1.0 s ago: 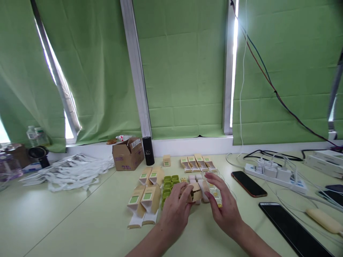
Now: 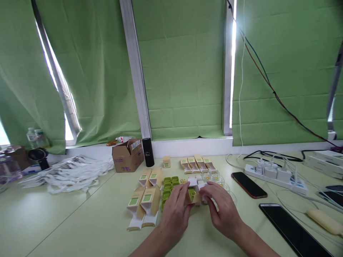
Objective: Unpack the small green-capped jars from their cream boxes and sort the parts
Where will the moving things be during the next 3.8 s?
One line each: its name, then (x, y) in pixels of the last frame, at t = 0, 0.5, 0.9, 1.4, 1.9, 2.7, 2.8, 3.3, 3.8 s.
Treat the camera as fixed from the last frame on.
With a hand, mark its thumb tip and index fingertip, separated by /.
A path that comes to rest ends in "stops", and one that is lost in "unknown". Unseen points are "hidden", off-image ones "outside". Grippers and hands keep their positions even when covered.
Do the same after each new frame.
small cream cardboard box: (192, 196) (190, 196) (196, 199) (192, 196) (191, 195) (182, 186) (182, 187) (179, 183) (181, 186)
small green-capped clear jar: (192, 194) (193, 195) (196, 194) (200, 192) (205, 202) (210, 221) (208, 224) (200, 213) (199, 218)
left hand: (188, 203)/(190, 183) (186, 203)/(190, 184) (191, 204)/(197, 190) (187, 199)/(192, 185) (184, 196)/(191, 184) (176, 191)/(181, 176) (176, 191)/(182, 176) (178, 188)/(174, 172) (176, 183)/(176, 175)
right hand: (209, 198)/(200, 193) (204, 199)/(198, 193) (200, 195)/(199, 200) (207, 189)/(205, 191) (207, 192)/(209, 198) (206, 212)/(209, 218) (208, 218)/(209, 223) (200, 198)/(197, 203) (197, 205)/(193, 212)

